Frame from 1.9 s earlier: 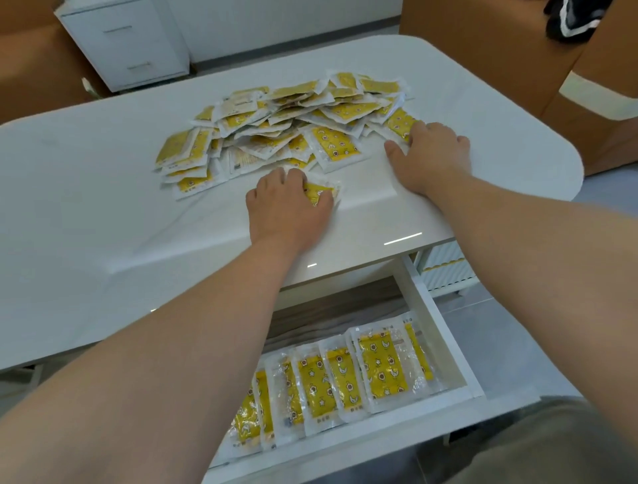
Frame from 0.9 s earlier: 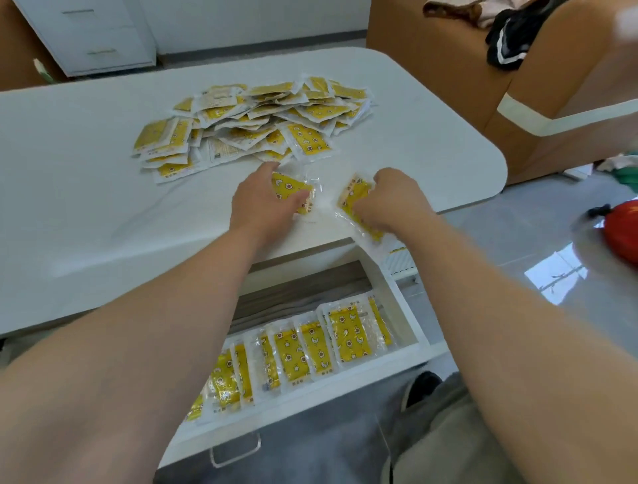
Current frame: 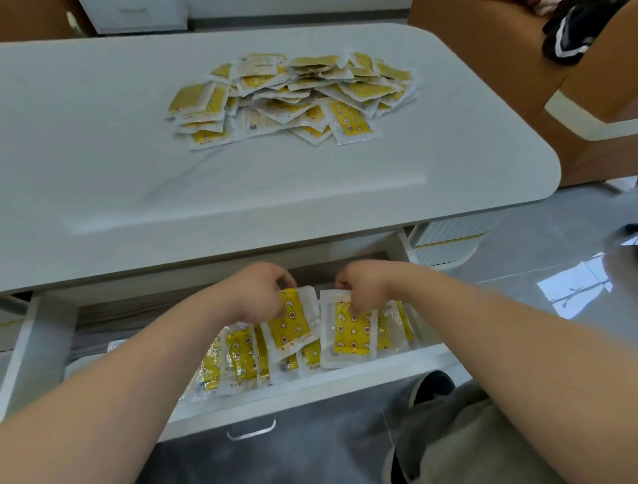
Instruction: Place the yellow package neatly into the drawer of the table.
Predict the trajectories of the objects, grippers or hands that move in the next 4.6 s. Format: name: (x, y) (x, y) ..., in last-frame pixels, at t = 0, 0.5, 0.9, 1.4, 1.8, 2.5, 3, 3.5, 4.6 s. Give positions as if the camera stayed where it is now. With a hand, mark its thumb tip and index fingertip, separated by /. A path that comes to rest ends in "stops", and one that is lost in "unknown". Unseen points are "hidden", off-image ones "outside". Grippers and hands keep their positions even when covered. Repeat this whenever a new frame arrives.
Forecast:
yellow packet: (289, 321) (301, 335) (325, 328) (323, 337) (321, 334) (321, 334) (321, 334) (321, 334) hidden
yellow packet: (351, 327) (348, 334) (352, 343) hidden hidden hidden hidden hidden hidden
yellow packet: (187, 98) (187, 98) (187, 98) (187, 98) (187, 98) (186, 100) (187, 157) (215, 234) (218, 330)
yellow packet: (349, 118) (349, 118) (349, 118) (349, 118) (349, 118) (343, 114) (341, 136) (322, 202) (292, 343)
left hand: (285, 312)/(294, 287) (302, 327)/(312, 299) (321, 330)/(317, 293) (303, 316)/(306, 295) (259, 178)/(254, 176) (244, 133)/(202, 103) (237, 185)/(212, 190) (213, 238)/(211, 214) (229, 317)/(229, 303)
right hand: (355, 311)/(346, 302) (346, 307)/(325, 295) (339, 317)/(328, 307) (350, 308)/(356, 304) (331, 196)/(330, 209) (317, 137)/(338, 127) (338, 140)/(348, 143) (310, 217)/(336, 165) (290, 335)/(287, 314)

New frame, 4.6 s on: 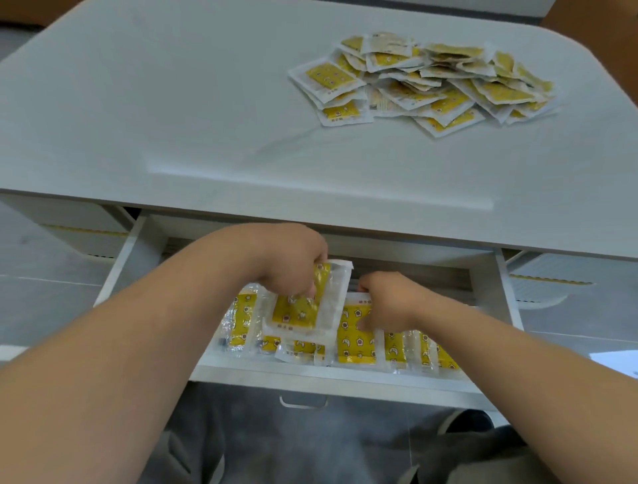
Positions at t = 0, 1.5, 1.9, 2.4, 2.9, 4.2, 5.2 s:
yellow packet: (304, 297) (311, 329) stops
yellow packet: (328, 76) (328, 76) (328, 76) (323, 79) (331, 129) (308, 244) (274, 324)
yellow packet: hidden hidden hidden hidden (414, 120) (377, 207) (325, 296)
yellow packet: hidden hidden hidden hidden (372, 119) (325, 142) (325, 142)
yellow packet: (342, 111) (342, 111) (342, 111) (350, 112) hidden (315, 179) (315, 179)
left hand: (319, 289)/(320, 275) (376, 231)/(353, 227) (363, 129)/(343, 89) (370, 117)/(343, 78) (352, 170)/(341, 147) (312, 240)/(301, 231) (275, 322)/(277, 294)
right hand: (359, 325)/(358, 302) (418, 220)/(398, 227) (404, 119)/(428, 95) (392, 100)/(414, 80) (399, 154)/(406, 153) (372, 228)/(377, 200) (334, 284)/(332, 252)

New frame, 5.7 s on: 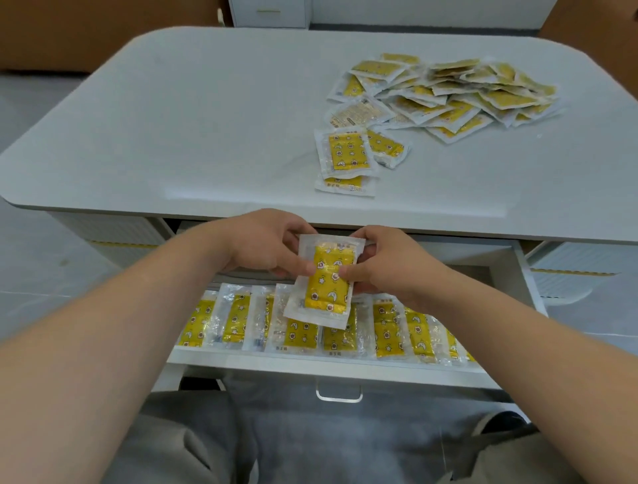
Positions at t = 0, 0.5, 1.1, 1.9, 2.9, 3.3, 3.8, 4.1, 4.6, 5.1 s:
yellow packet: (329, 277) (264, 305) (269, 320) stops
yellow packet: (348, 152) (348, 152) (355, 184) (301, 235) (237, 318) (228, 320) stops
yellow packet: (345, 183) (345, 183) (345, 183) (345, 183) (328, 199) (280, 246) (205, 291) (191, 311) (172, 314) (172, 314)
yellow packet: (385, 145) (385, 145) (385, 145) (385, 145) (385, 145) (385, 145) (356, 150) (363, 175) (280, 229) (218, 293)
yellow packet: (358, 114) (358, 114) (358, 114) (358, 114) (358, 114) (358, 114) (358, 114) (358, 114) (358, 114) (338, 120)
left hand: (313, 274)/(321, 246) (246, 298)/(251, 286) (265, 314)/(244, 284) (298, 221)/(299, 246) (250, 307)/(232, 280) (288, 234)/(288, 246) (218, 283)/(207, 268) (197, 301)/(190, 288) (268, 213)/(261, 219) (224, 281)/(230, 263)
right hand: (338, 276)/(342, 252) (344, 202)/(356, 161) (336, 223)/(350, 196) (315, 257)/(317, 245) (350, 232)/(346, 216) (297, 277)/(304, 250) (372, 154)/(382, 149) (353, 169)/(386, 140) (295, 205)/(302, 197) (318, 131)/(342, 103)

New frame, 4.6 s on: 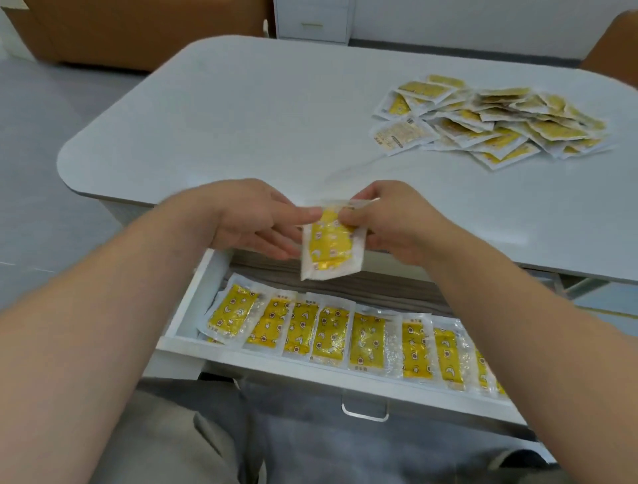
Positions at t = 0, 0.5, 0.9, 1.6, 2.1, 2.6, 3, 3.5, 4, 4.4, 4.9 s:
yellow packet: (330, 239) (259, 295) (251, 320) stops
yellow packet: (403, 135) (383, 137) (389, 141) (344, 214) (274, 309) (278, 317) stops
yellow packet: hidden hidden hidden hidden hidden (462, 129) (438, 158) (400, 210) (325, 297) (308, 329) (317, 331)
yellow packet: hidden hidden hidden (447, 140) (447, 140) (447, 140) (447, 140) (447, 140) (447, 140) (424, 144) (398, 223)
left hand: (319, 223)/(306, 227) (263, 284)/(269, 267) (256, 312)/(258, 284) (327, 239)/(332, 211) (265, 311)/(250, 304) (304, 285)/(274, 289) (350, 219)/(335, 240) (359, 209)/(340, 259) (327, 284)/(317, 284) (308, 319)/(283, 315) (350, 258)/(322, 266)
right hand: (342, 217)/(349, 210) (366, 146)/(390, 121) (367, 165)/(393, 153) (338, 204)/(356, 207) (481, 163)/(483, 145) (469, 167)/(469, 151) (421, 189)/(430, 194) (416, 249)/(400, 246) (385, 212)/(395, 198) (412, 162)/(435, 147) (383, 243)/(401, 216)

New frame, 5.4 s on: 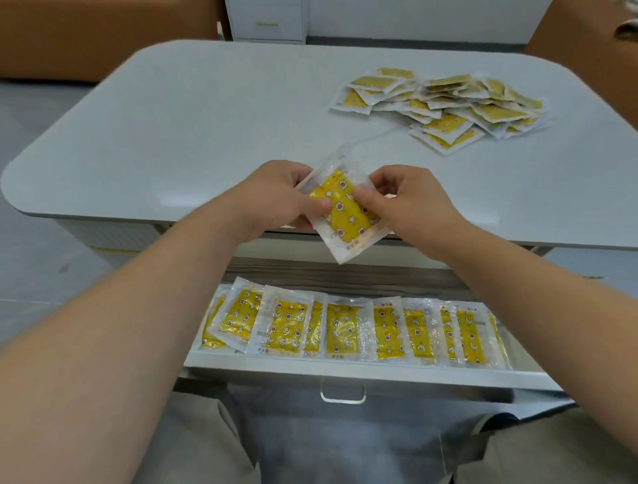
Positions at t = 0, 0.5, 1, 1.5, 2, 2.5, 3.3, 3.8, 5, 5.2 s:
yellow packet: (342, 207) (296, 324) (290, 323) stops
yellow packet: (448, 124) (445, 125) (422, 160) (370, 200) (363, 210) (359, 213) (345, 306) (333, 326) (323, 327) (323, 327)
yellow packet: (455, 141) (429, 164) (408, 184) (392, 225) (394, 205) (395, 205) (426, 267) (391, 317) (371, 328) (371, 328)
left hand: (331, 211)/(332, 200) (296, 313)/(290, 302) (359, 263)/(342, 276) (347, 197)/(326, 190) (358, 212)/(360, 179) (361, 218)/(356, 180) (350, 298)/(356, 290) (333, 317)/(338, 290) (389, 124)/(384, 98) (388, 112)/(382, 76)
right hand: (354, 185)/(359, 196) (421, 148)/(449, 130) (403, 196)/(419, 180) (383, 248)/(373, 224) (395, 231)/(405, 225) (392, 194)/(413, 164) (418, 243)/(411, 229) (405, 298)/(384, 284) (470, 132)/(473, 90) (464, 115)/(466, 69)

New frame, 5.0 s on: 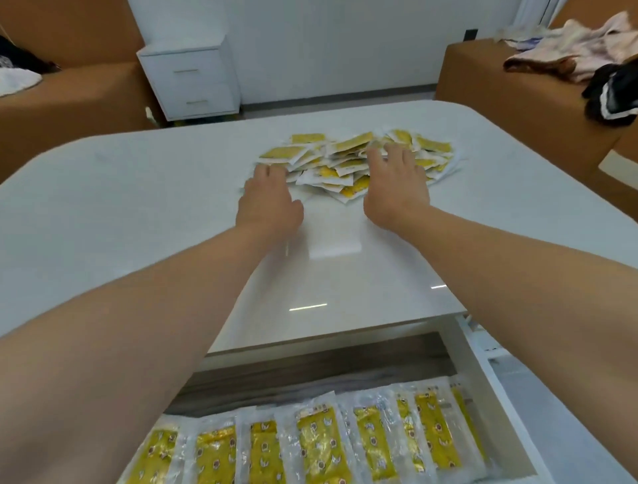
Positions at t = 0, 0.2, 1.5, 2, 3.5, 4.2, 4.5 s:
yellow packet: hidden hidden (238, 238) (241, 273) (317, 446) (365, 456) (367, 480)
yellow packet: hidden hidden (325, 226) (329, 253) (335, 298) (357, 332) (343, 380)
yellow packet: hidden hidden (263, 252) (233, 295) stops
left hand: (294, 201)/(284, 174) (296, 185)/(282, 150) (251, 268)/(252, 241) (251, 281)/(223, 255) (321, 432)/(318, 409) (345, 444)/(333, 387) (339, 372)/(337, 355)
right hand: (380, 193)/(373, 152) (373, 174)/(363, 131) (365, 249)/(334, 212) (321, 254)/(365, 240) (350, 291)/(344, 267) (371, 319)/(355, 297) (358, 351)/(345, 330)

